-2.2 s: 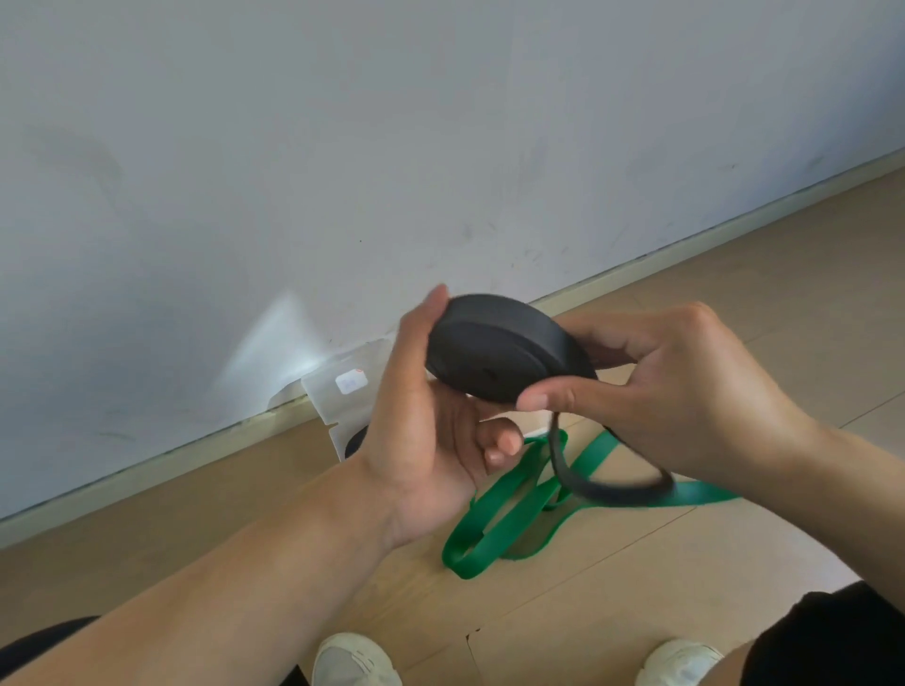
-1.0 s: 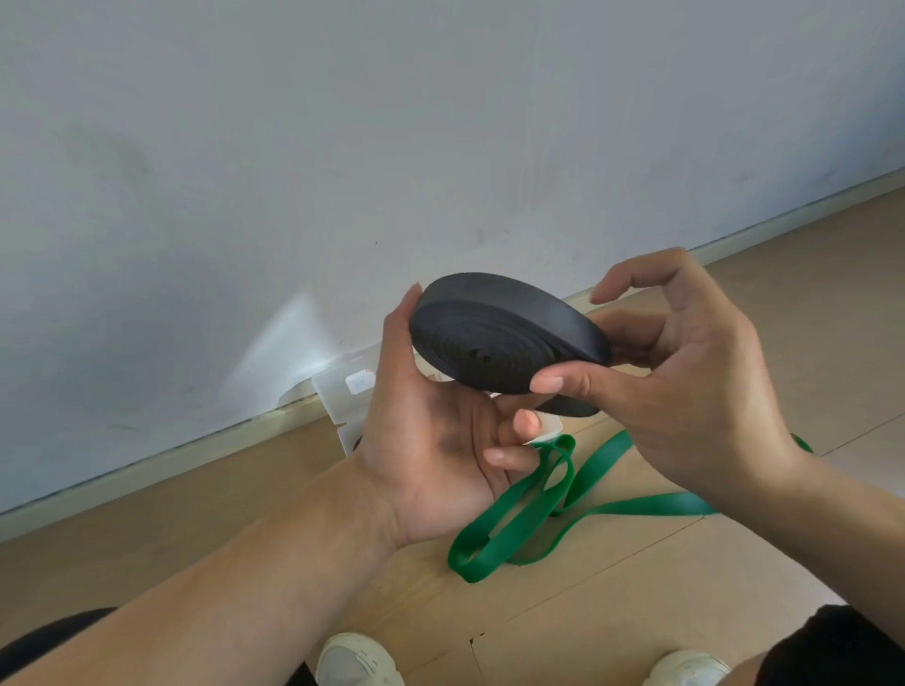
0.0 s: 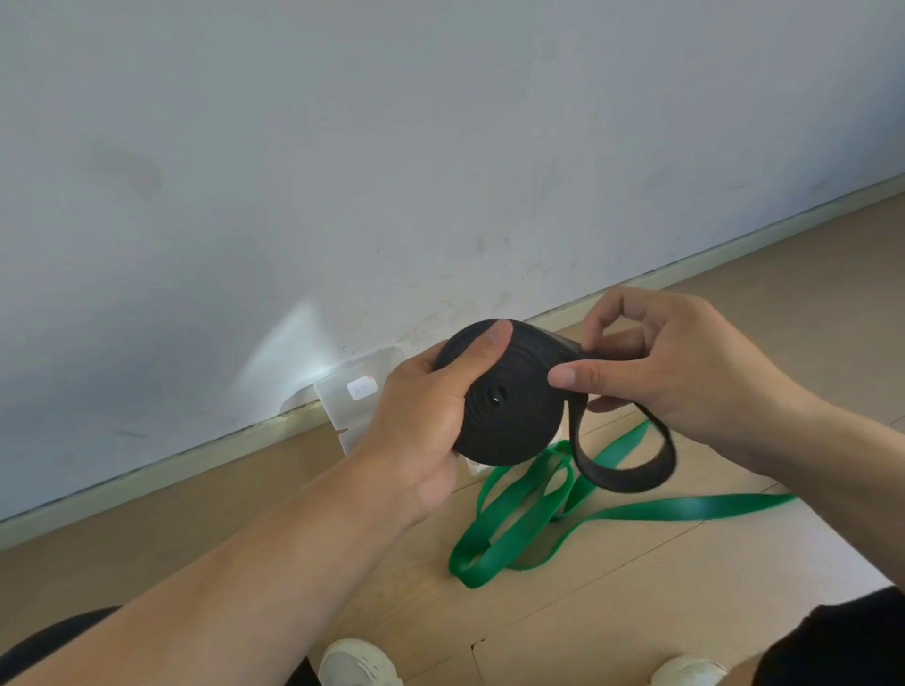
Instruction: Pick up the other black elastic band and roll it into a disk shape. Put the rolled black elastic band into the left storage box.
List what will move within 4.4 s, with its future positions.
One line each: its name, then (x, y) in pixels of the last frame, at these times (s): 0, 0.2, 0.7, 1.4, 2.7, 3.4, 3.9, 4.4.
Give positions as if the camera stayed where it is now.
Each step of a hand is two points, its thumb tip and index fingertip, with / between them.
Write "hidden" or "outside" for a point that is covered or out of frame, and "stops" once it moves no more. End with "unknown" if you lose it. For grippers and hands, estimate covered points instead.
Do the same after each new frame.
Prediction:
black elastic band: (506, 393) (483, 377) (532, 459) (500, 399) (280, 480) (363, 382) (368, 437) (380, 439)
left hand: (506, 332)/(509, 343) (470, 313)/(487, 333) (587, 408)/(543, 382) (497, 321)/(495, 345) (199, 394)/(243, 421) (340, 365)/(352, 369) (342, 445)/(330, 437) (348, 454)/(338, 429)
right hand: (558, 377)/(586, 356) (532, 388)/(555, 371) (538, 406)/(529, 385) (568, 363)/(555, 336) (245, 652)/(303, 381) (359, 431)/(377, 377) (366, 471)/(391, 424) (376, 477)/(408, 417)

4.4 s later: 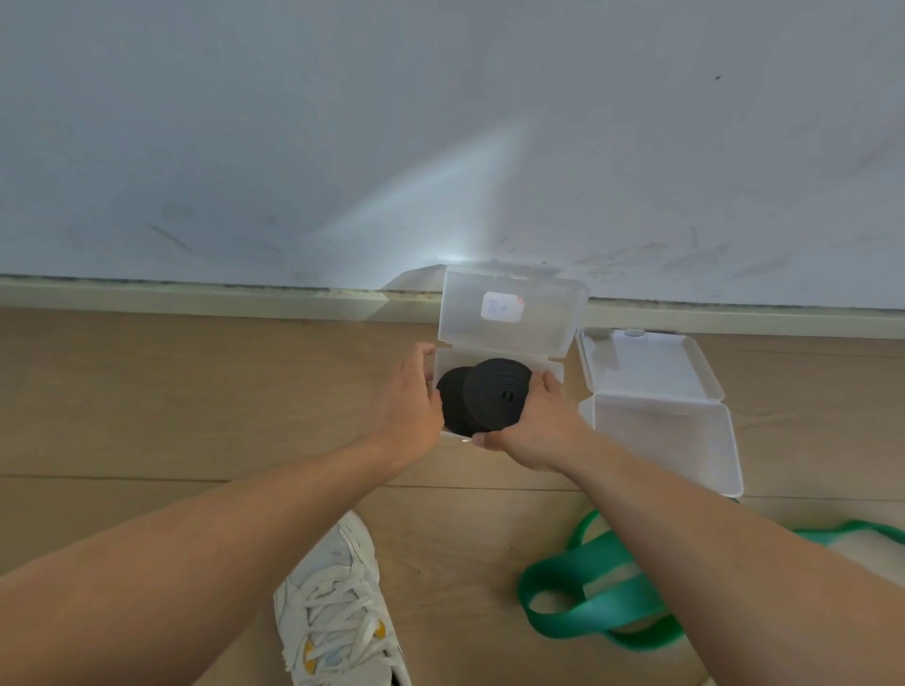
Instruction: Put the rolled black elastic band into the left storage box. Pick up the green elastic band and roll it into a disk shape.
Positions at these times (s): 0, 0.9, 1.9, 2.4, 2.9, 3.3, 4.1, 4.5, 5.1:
black elastic band: (498, 393) (501, 396) (506, 393) (512, 391) (519, 397) stops
green elastic band: (619, 597) (619, 597) (619, 597) (619, 597) (619, 597) (707, 582) hidden hidden outside
left hand: (440, 387)/(438, 346) (449, 390)/(464, 353) (498, 410)/(484, 341) (504, 413)/(505, 364) (490, 410)/(512, 359) (537, 481)/(571, 470) unknown
right hand: (470, 437)/(532, 369) (484, 436)/(524, 377) (507, 426)/(520, 402) (517, 420)/(519, 418) (550, 436)/(539, 431) (608, 661)/(597, 590) unknown

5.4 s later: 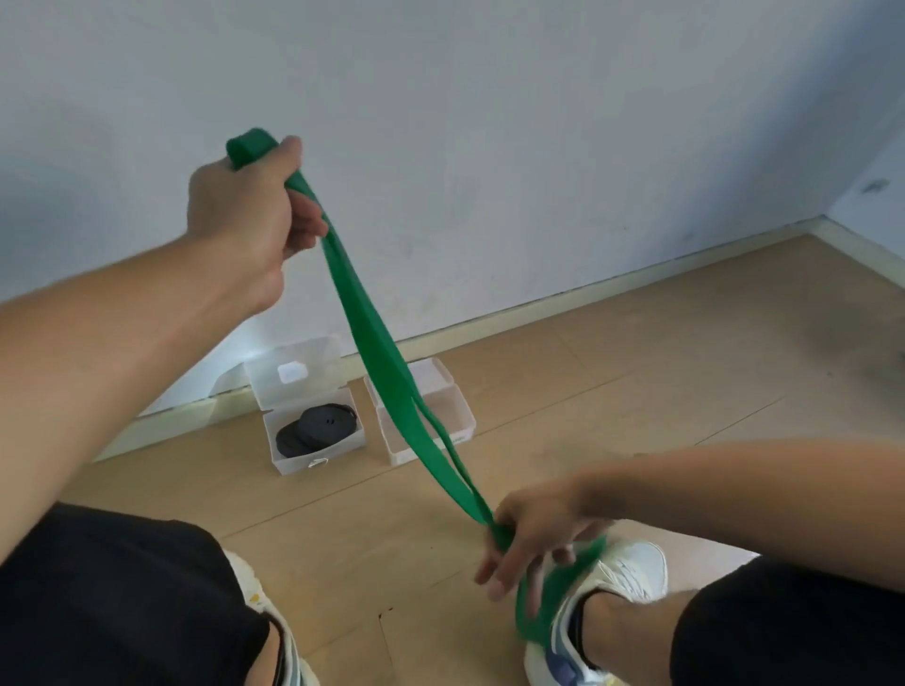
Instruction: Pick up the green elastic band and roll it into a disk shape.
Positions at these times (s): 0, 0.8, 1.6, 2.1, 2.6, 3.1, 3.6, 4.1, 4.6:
green elastic band: (400, 396) (451, 394) (605, 322) (561, 371) (457, 439) (430, 432) (432, 422) (446, 406) (456, 389)
left hand: (296, 137)/(303, 168) (386, 81)/(402, 127) (476, 352)/(471, 339) (470, 315)/(454, 310) (474, 367)/(459, 342) (451, 320)/(407, 324) (440, 305)/(411, 325) (414, 305)/(416, 315) (413, 302)/(423, 327)
right hand: (503, 585)/(514, 573) (444, 493)/(455, 480) (714, 233)/(685, 212) (639, 407)/(640, 368) (469, 375)/(470, 360) (404, 378)/(422, 338) (399, 371)/(395, 338) (433, 346)/(422, 300) (428, 336)/(431, 277)

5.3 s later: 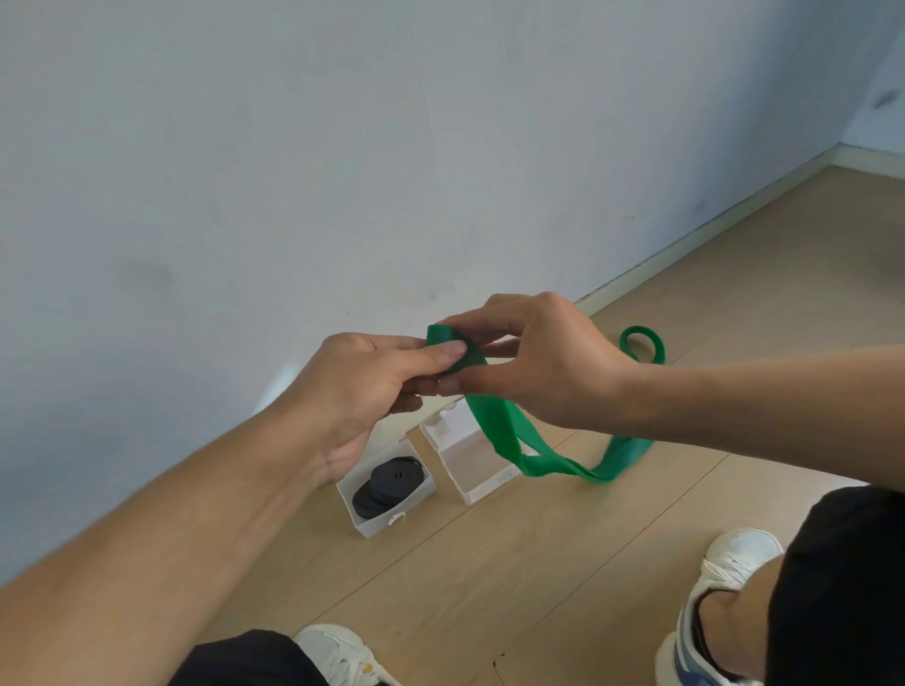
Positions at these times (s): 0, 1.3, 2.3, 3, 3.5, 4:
green elastic band: (495, 417) (536, 437) (513, 400) (537, 417) (471, 350) (482, 356)
left hand: (461, 355)/(461, 361) (481, 360)/(436, 396) (458, 338)/(473, 356) (498, 358)/(481, 375) (475, 355)/(488, 357) (490, 363)/(490, 371)
right hand: (437, 381)/(427, 333) (454, 360)/(432, 350) (449, 384)/(435, 327) (443, 386)/(396, 286) (437, 413)/(417, 329) (454, 389)/(444, 349)

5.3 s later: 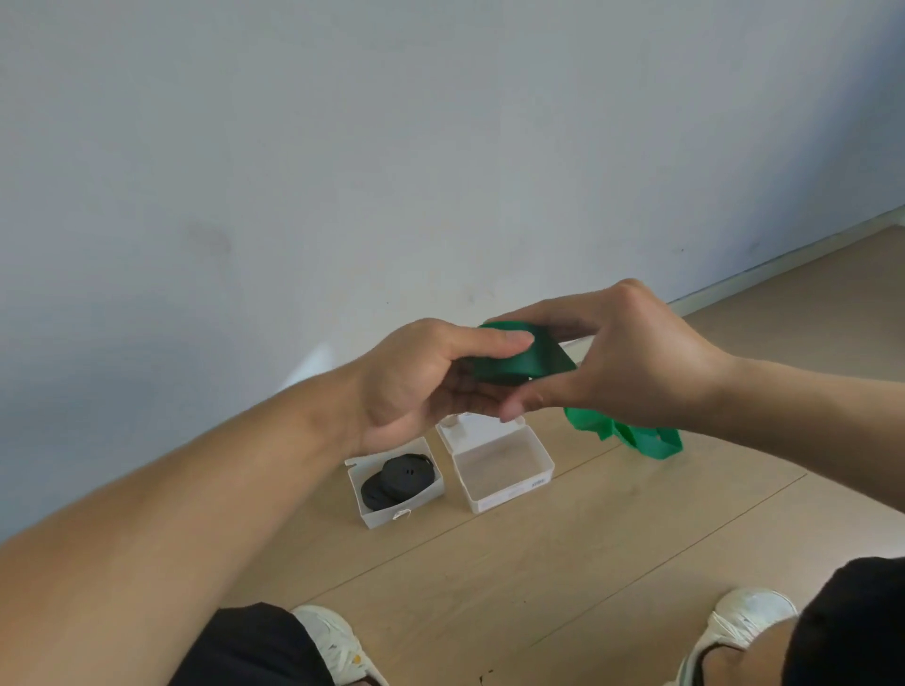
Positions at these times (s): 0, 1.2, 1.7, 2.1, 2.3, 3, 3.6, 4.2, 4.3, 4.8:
green elastic band: (520, 359) (525, 358) (513, 355) (516, 354) (515, 346) (552, 310) (575, 363) (584, 399) (562, 404) (557, 357)
left hand: (526, 351)/(542, 372) (530, 349)/(543, 375) (526, 339)/(538, 356) (518, 330)/(549, 351) (569, 365)/(543, 384) (560, 278)/(565, 311) (540, 317)/(528, 354) (581, 355)/(567, 394) (576, 353)/(569, 396) (556, 330)/(584, 364)
right hand: (500, 421)/(483, 342) (489, 394)/(511, 375) (497, 401)/(480, 322) (509, 409)/(491, 338) (499, 406)/(505, 355) (543, 446)/(533, 425) (707, 369)/(702, 366) (601, 345)/(606, 333) (579, 392)/(563, 332) (519, 372)/(514, 341)

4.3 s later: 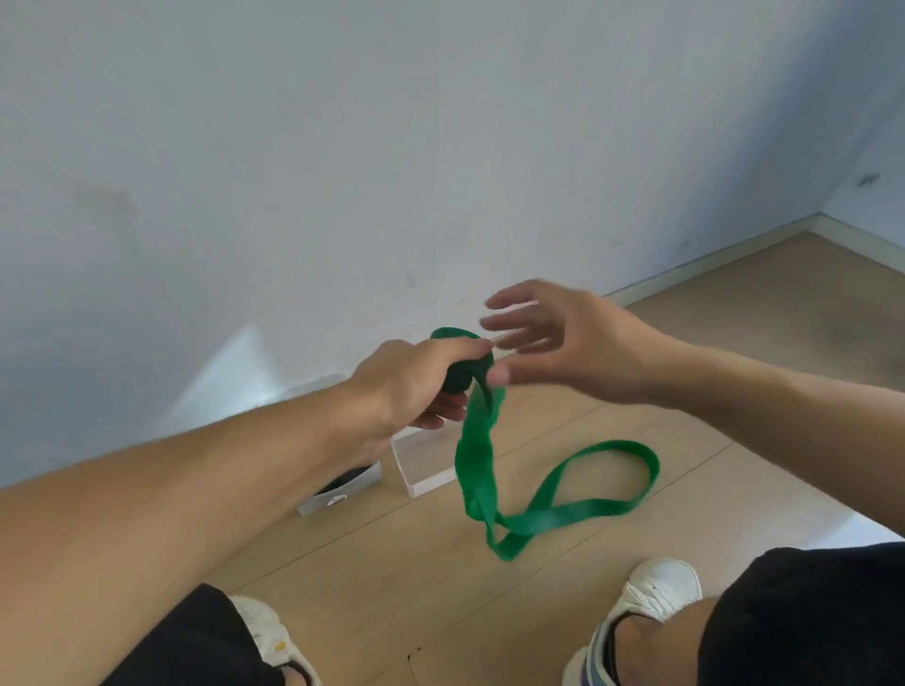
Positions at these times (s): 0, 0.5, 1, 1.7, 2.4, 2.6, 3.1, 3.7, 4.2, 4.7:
green elastic band: (477, 389) (468, 342) (461, 325) (461, 348) (457, 337) (453, 332) (443, 324) (439, 338) (448, 347) (432, 319)
left hand: (491, 338)/(485, 380) (468, 314)/(494, 349) (493, 342)/(485, 375) (494, 362)/(484, 370) (461, 323)/(477, 351) (440, 313)/(472, 343) (475, 335)/(445, 345) (473, 351)/(441, 368) (476, 338)/(457, 364) (474, 340)/(447, 373)
right hand: (486, 377)/(481, 317) (427, 356)/(427, 324) (427, 373)/(422, 314) (436, 374)/(435, 345) (420, 401)/(404, 282) (419, 381)/(410, 309) (401, 375)/(418, 312) (410, 382)/(409, 324) (404, 398)/(406, 317) (398, 368)/(398, 310)

